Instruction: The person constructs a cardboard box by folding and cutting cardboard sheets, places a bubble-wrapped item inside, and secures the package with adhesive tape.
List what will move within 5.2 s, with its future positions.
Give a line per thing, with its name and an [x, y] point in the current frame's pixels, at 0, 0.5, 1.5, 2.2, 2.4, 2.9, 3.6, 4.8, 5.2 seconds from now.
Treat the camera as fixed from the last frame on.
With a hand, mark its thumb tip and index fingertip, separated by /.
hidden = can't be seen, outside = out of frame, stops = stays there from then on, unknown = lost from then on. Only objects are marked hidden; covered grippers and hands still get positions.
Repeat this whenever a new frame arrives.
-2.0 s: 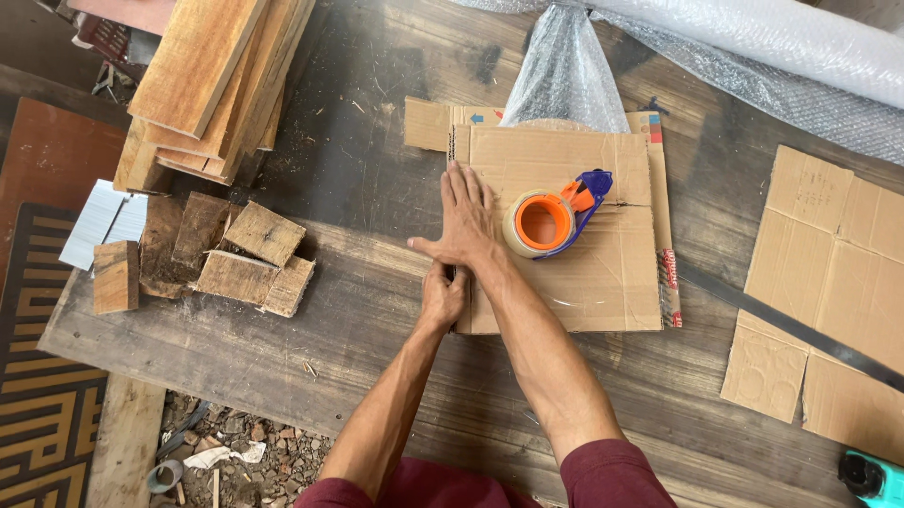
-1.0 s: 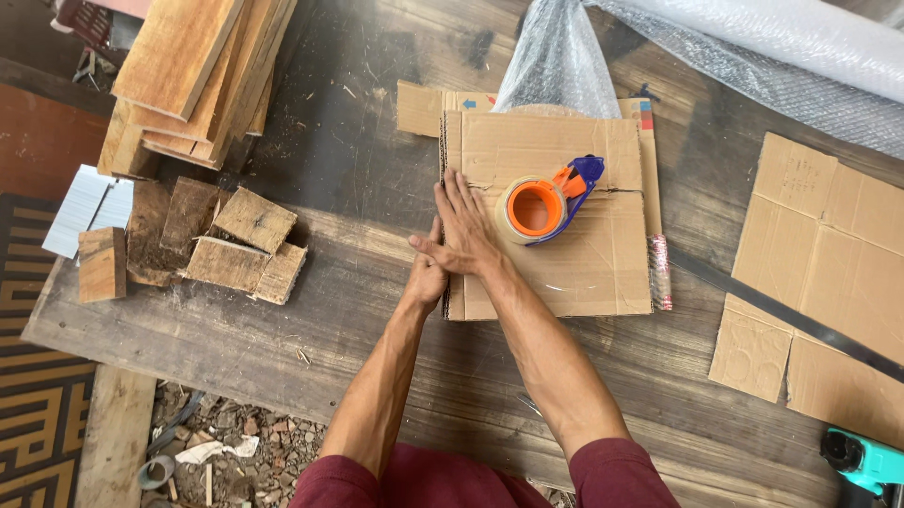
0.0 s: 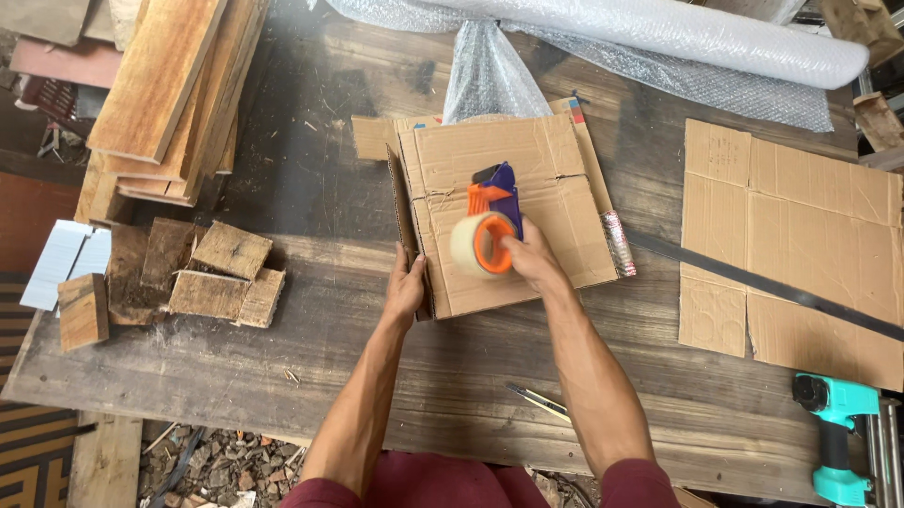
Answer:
orange and blue tape dispenser: [489, 226] [448, 275] [413, 287] [422, 298] [430, 296] [482, 267] [442, 298] [544, 282] [564, 272]
left hand: [420, 257]/[400, 242] [382, 264]/[417, 281] [348, 282]/[366, 293] [367, 289]/[364, 299] [374, 287]/[358, 303] [329, 290]/[324, 305] [407, 303]/[401, 302] [431, 301]/[424, 300] [429, 303]/[439, 310]
right hand: [500, 240]/[496, 221] [478, 287]/[453, 241] [461, 305]/[407, 274] [465, 308]/[419, 282] [475, 307]/[429, 280] [530, 277]/[484, 256] [492, 293]/[444, 290] [604, 292]/[549, 270] [615, 279]/[566, 261]

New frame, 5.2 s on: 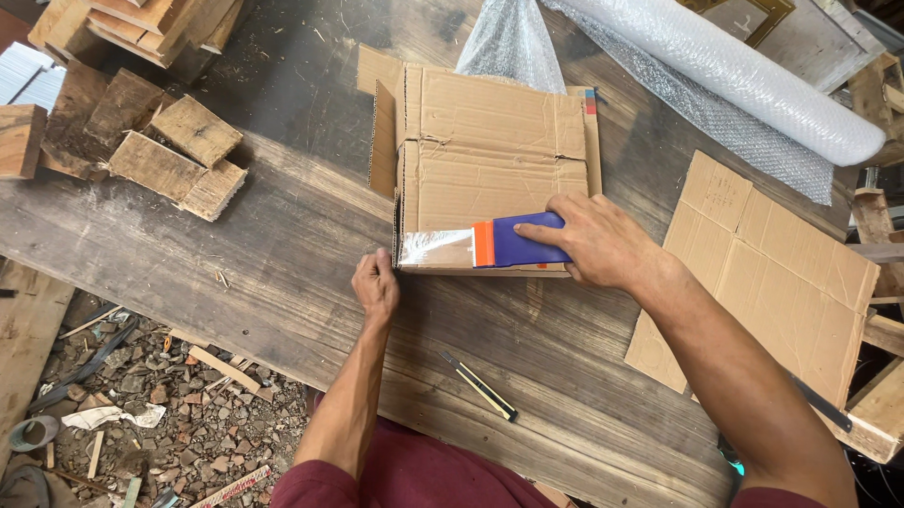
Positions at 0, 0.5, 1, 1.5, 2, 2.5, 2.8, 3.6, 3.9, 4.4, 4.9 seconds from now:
orange and blue tape dispenser: [520, 241] [501, 244] [525, 241] [529, 237] [516, 244] [507, 243] [520, 247] [651, 253] stops
folded cardboard box: [492, 172] [492, 171] [491, 171] [500, 171] [500, 171] [500, 171] [500, 171] [506, 179] [512, 179] [506, 173] [479, 172]
left hand: [382, 249]/[392, 260] [423, 252]/[390, 244] [421, 255]/[391, 242] [430, 257]/[391, 227] [440, 270]/[411, 231] [486, 303]/[466, 221] [487, 299]/[465, 222] [503, 306]/[482, 224] [563, 289]/[574, 233] [588, 288]/[592, 227] [590, 235]/[586, 234]
right hand: [570, 264]/[526, 232] [556, 271]/[503, 231] [574, 263]/[529, 229] [573, 258]/[535, 227] [555, 252]/[516, 235] [508, 251]/[508, 218] [523, 257]/[516, 226] [658, 264]/[660, 241] [656, 264]/[661, 242] stops

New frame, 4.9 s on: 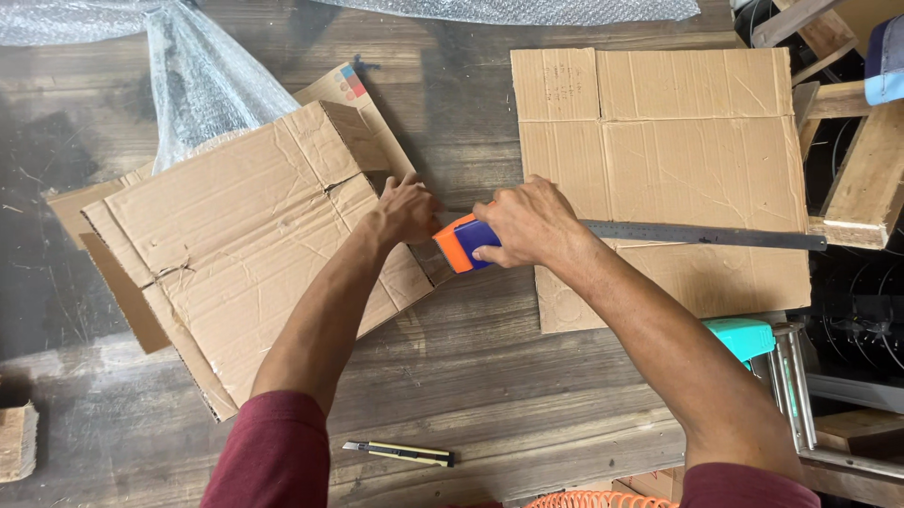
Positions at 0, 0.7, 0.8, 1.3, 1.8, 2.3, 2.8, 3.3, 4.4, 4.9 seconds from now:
orange and blue tape dispenser: [473, 243] [467, 245] [468, 245] [471, 246] [472, 246] [462, 254] [456, 262] [452, 265] [380, 331] [381, 332]
folded cardboard box: [260, 251] [259, 249] [258, 250] [257, 254] [256, 253] [249, 261] [250, 263] [250, 260] [192, 265] [196, 270]
left hand: [435, 225]/[434, 223] [424, 223]/[424, 231] [433, 231]/[427, 236] [434, 242]/[433, 247] [435, 243]/[436, 246] [427, 259]/[438, 251] [421, 268]/[430, 257] [421, 254]/[428, 243] [345, 345]/[341, 284] [338, 331]/[309, 282]
right hand: [481, 255]/[484, 218] [479, 261]/[481, 219] [478, 264]/[480, 222] [477, 263]/[480, 222] [480, 262]/[482, 221] [470, 268]/[475, 230] [459, 270]/[475, 244] [455, 273]/[471, 246] [362, 332]/[390, 306] [364, 332]/[390, 304]

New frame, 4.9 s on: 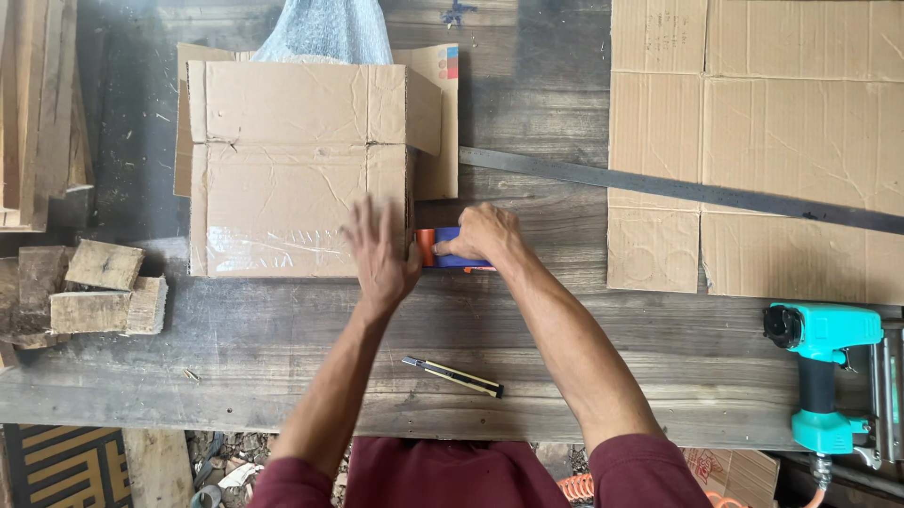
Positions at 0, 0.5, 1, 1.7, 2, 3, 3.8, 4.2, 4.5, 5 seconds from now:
orange and blue tape dispenser: [452, 248] [450, 247] [449, 238] [441, 235] [440, 248] [477, 220] [495, 242] stops
folded cardboard box: [301, 169] [298, 170] [284, 159] [266, 151] [266, 154] [254, 153] [265, 160] [271, 162] [279, 160] [291, 164]
bubble-wrapped item: [328, 31] [328, 31] [321, 15] [312, 6] [307, 4] [305, 3] [309, 16] [314, 20] [317, 16] [323, 9]
left hand: [411, 247]/[392, 196] [362, 234]/[371, 253] [358, 226]/[362, 250] [337, 208]/[353, 216] [329, 215]/[348, 227] [311, 200]/[344, 225] [343, 225]/[358, 232] [361, 227]/[375, 237] [372, 228]/[385, 238] [362, 258]/[351, 272]
right hand: [435, 249]/[461, 231] [432, 251]/[458, 235] [425, 242]/[452, 232] [419, 233]/[437, 235] [410, 248]/[434, 243] [460, 235]/[479, 218] [339, 225]/[380, 217] [379, 194]/[397, 209] [384, 195]/[402, 213] [376, 230]/[413, 210]

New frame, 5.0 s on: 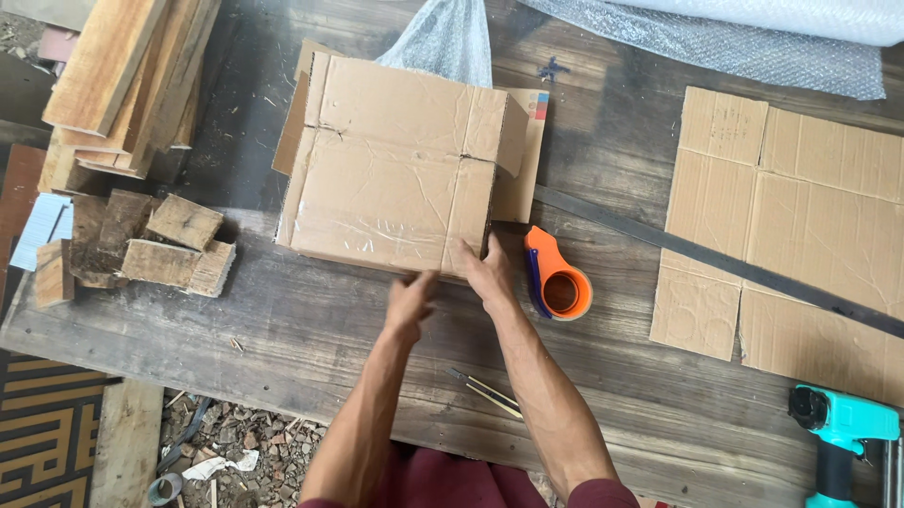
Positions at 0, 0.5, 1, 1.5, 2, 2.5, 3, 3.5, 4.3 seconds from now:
folded cardboard box: [395, 167] [404, 169] [414, 184] [409, 167] [417, 157] [419, 150] [428, 148] stops
bubble-wrapped item: [442, 42] [437, 32] [399, 33] [376, 22] [352, 20] [344, 34] [283, 92] [270, 120] [275, 128]
flat cardboard sheet with red and blue print: [527, 145] [527, 145] [510, 113] [499, 81] [485, 56] [475, 49] [397, 38] [359, 46] [362, 48]
left hand: [439, 265]/[416, 277] [308, 225]/[296, 228] [339, 252]/[312, 243] [319, 173]/[311, 193] [342, 189]/[351, 212] [321, 149]/[294, 139] [349, 212]/[315, 215] [369, 230]/[347, 232] [367, 232]/[343, 226]
right hand: [457, 242]/[487, 231] [465, 242]/[487, 234] [429, 245]/[473, 222] [423, 236]/[471, 191] [412, 230]/[439, 169] [397, 275]/[393, 220] [468, 266]/[442, 216] [434, 244]/[446, 202] [411, 243]/[451, 206]

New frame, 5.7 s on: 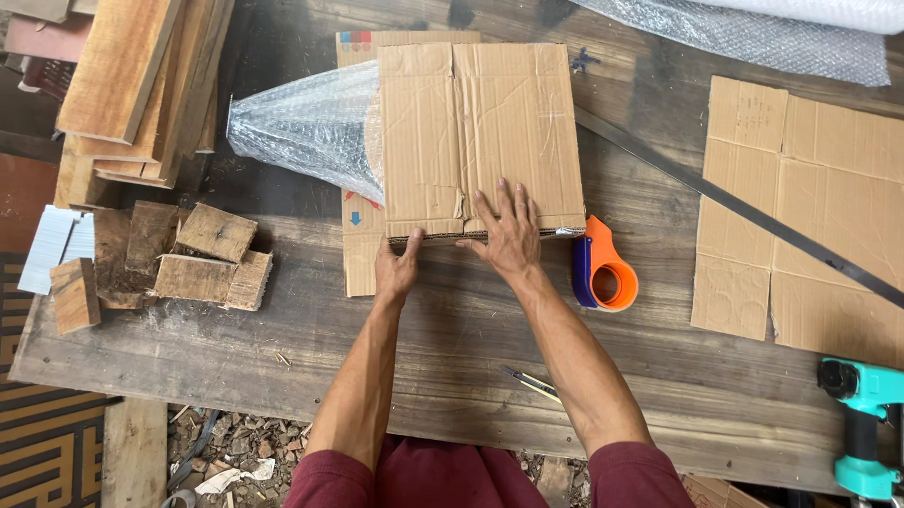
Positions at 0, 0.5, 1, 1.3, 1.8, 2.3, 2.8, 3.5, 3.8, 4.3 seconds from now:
orange and blue tape dispenser: [603, 268] [603, 268] [603, 268] [603, 257] [564, 308] [520, 294] [496, 311] [501, 260] [479, 205] [415, 269]
left hand: [419, 229]/[400, 229] [426, 230]/[361, 221] [443, 236]/[415, 204] [517, 266]/[506, 237] [500, 290]/[515, 270] [492, 294]/[490, 303] [523, 321]/[511, 315] [460, 331]/[464, 344] [426, 315]/[433, 318] [412, 253]/[416, 252]
right hand: [455, 243]/[475, 192] [464, 239]/[468, 200] [540, 265]/[585, 219] [576, 285]/[594, 279] [615, 337]/[597, 318] [528, 280]/[526, 262] [519, 293]/[494, 313] [506, 217]/[507, 225] [472, 175]/[484, 174] [399, 314]/[417, 274]

